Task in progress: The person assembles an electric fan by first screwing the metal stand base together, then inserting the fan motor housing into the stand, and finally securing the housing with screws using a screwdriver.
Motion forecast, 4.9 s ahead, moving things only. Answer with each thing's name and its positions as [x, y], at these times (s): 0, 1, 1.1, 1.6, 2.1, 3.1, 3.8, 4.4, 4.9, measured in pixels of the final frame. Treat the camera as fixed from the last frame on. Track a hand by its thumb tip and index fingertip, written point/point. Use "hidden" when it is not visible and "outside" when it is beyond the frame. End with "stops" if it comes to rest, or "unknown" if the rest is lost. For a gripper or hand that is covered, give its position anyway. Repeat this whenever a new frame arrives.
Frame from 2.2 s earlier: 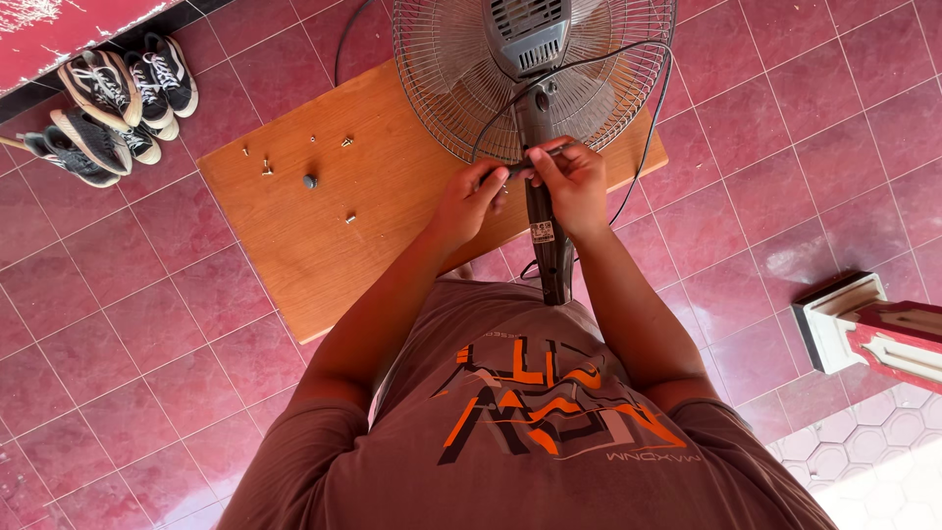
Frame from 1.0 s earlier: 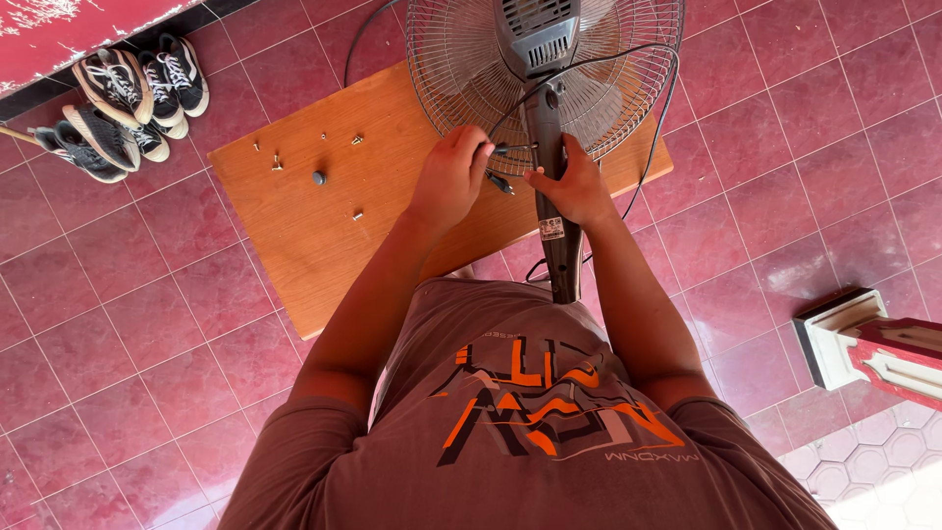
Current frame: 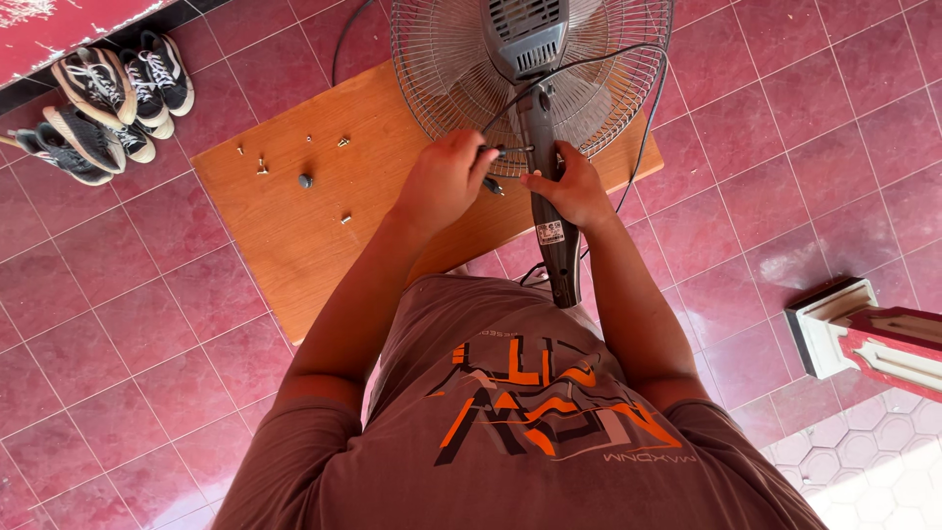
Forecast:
grey electric fan: [530, 49] [533, 51] [533, 51] [540, 50] [541, 36] [557, 42] [567, 36] [583, 28] [588, 25]
black-handled screwdriver: [496, 150] [504, 143] [501, 145] [525, 156] [529, 153] [558, 148] [608, 136] [656, 112] [650, 120]
left hand: [495, 155]/[480, 151] [507, 145]/[500, 135] [508, 150]/[499, 133] [546, 165]/[552, 127] [530, 166]/[530, 139] [551, 159]/[555, 136] [605, 146]/[618, 120] [655, 122]/[663, 95] [650, 130]/[662, 103]
right hand: [522, 178]/[545, 148] [524, 181]/[546, 152] [525, 180]/[546, 152] [546, 183]/[554, 151] [549, 185]/[556, 154] [594, 179]/[592, 142] [638, 163]/[630, 119] [665, 137]/[659, 92] [648, 145]/[676, 69]

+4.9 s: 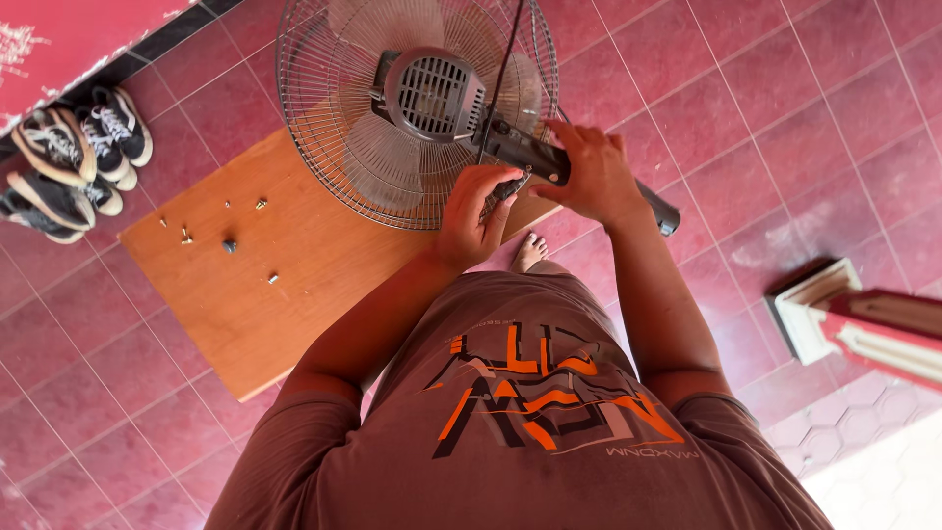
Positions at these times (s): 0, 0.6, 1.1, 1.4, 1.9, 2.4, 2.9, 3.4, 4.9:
black-handled screwdriver: [506, 188] [557, 237] [543, 229] [547, 230] [520, 254] [522, 303] [540, 310] [375, 276] [347, 244]
left hand: [510, 196]/[511, 173] [504, 198]/[521, 156] [535, 164]/[544, 135] [538, 169]/[541, 139] [534, 174]/[542, 138] [519, 230]/[536, 195] [496, 276]/[497, 248] [344, 280]/[324, 265] [353, 245]/[358, 245]
right hand: [534, 194]/[548, 120] [545, 226]/[552, 219] [533, 218]/[541, 211] [538, 218]/[548, 213] [510, 249]/[518, 241] [510, 297]/[521, 293] [522, 306]/[533, 299] [376, 284]/[373, 274] [350, 250]/[347, 238]

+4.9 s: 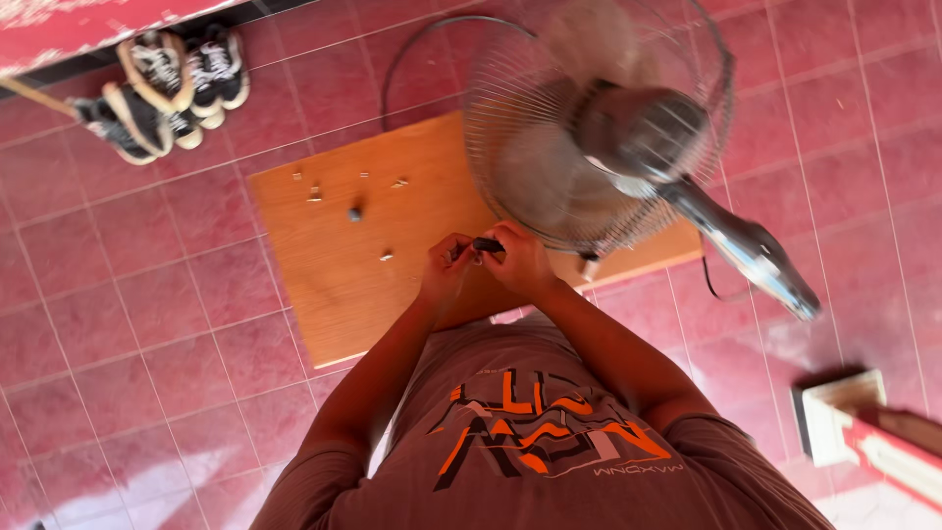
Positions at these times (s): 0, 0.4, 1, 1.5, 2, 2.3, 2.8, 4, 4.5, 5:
grey electric fan: [643, 140] [643, 140] [643, 140] [637, 136] [613, 131] stops
black-handled screwdriver: [483, 244] [585, 276] [798, 320] [783, 314] [789, 309] [790, 297] [809, 297] [794, 299] [792, 293] [801, 297]
left hand: [474, 246]/[478, 246] [548, 269]/[552, 272] [713, 268]/[702, 260] [741, 284]/[777, 224] [710, 255]/[742, 219] stops
right hand: [483, 251]/[485, 239] [580, 285]/[588, 274] [786, 315]/[805, 316] [774, 313]/[791, 313] [779, 308]/[796, 308] [782, 294]/[798, 299] [796, 298]/[819, 312] [782, 310]/[799, 304] [790, 300]/[794, 311] [796, 301]/[805, 313]

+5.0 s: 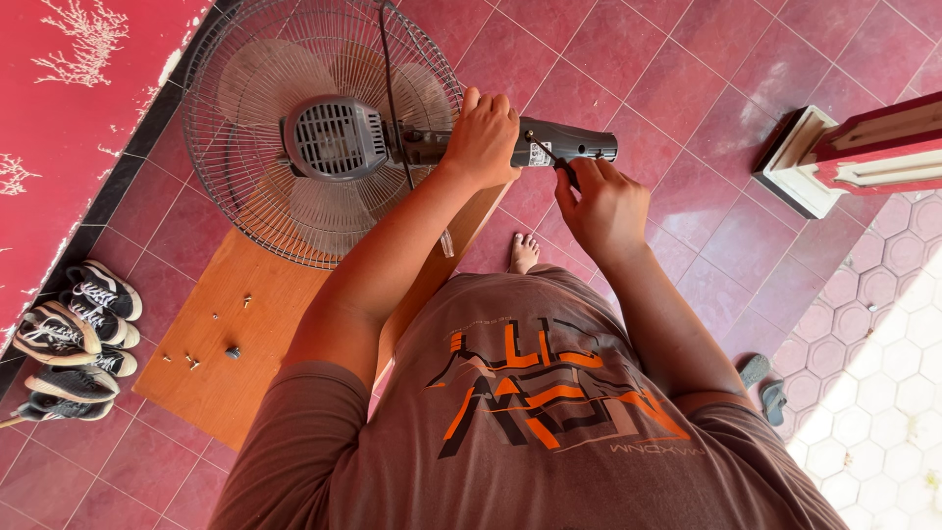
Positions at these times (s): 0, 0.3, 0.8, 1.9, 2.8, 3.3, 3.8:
black-handled screwdriver: [561, 165] [561, 166] [559, 177] [555, 176] [571, 173] [576, 156] [520, 143]
left hand: [512, 166]/[505, 124] [512, 168]/[503, 125] [508, 169]/[501, 123] [533, 146]/[498, 128] [518, 182]/[495, 126] [509, 176]/[496, 127] [510, 161]/[500, 131]
right hand: [560, 171]/[574, 175] [560, 169]/[574, 177] [558, 180]/[570, 186] [553, 180]/[571, 196] [564, 177]/[581, 172] [562, 153]/[567, 152] [531, 153]/[532, 146]

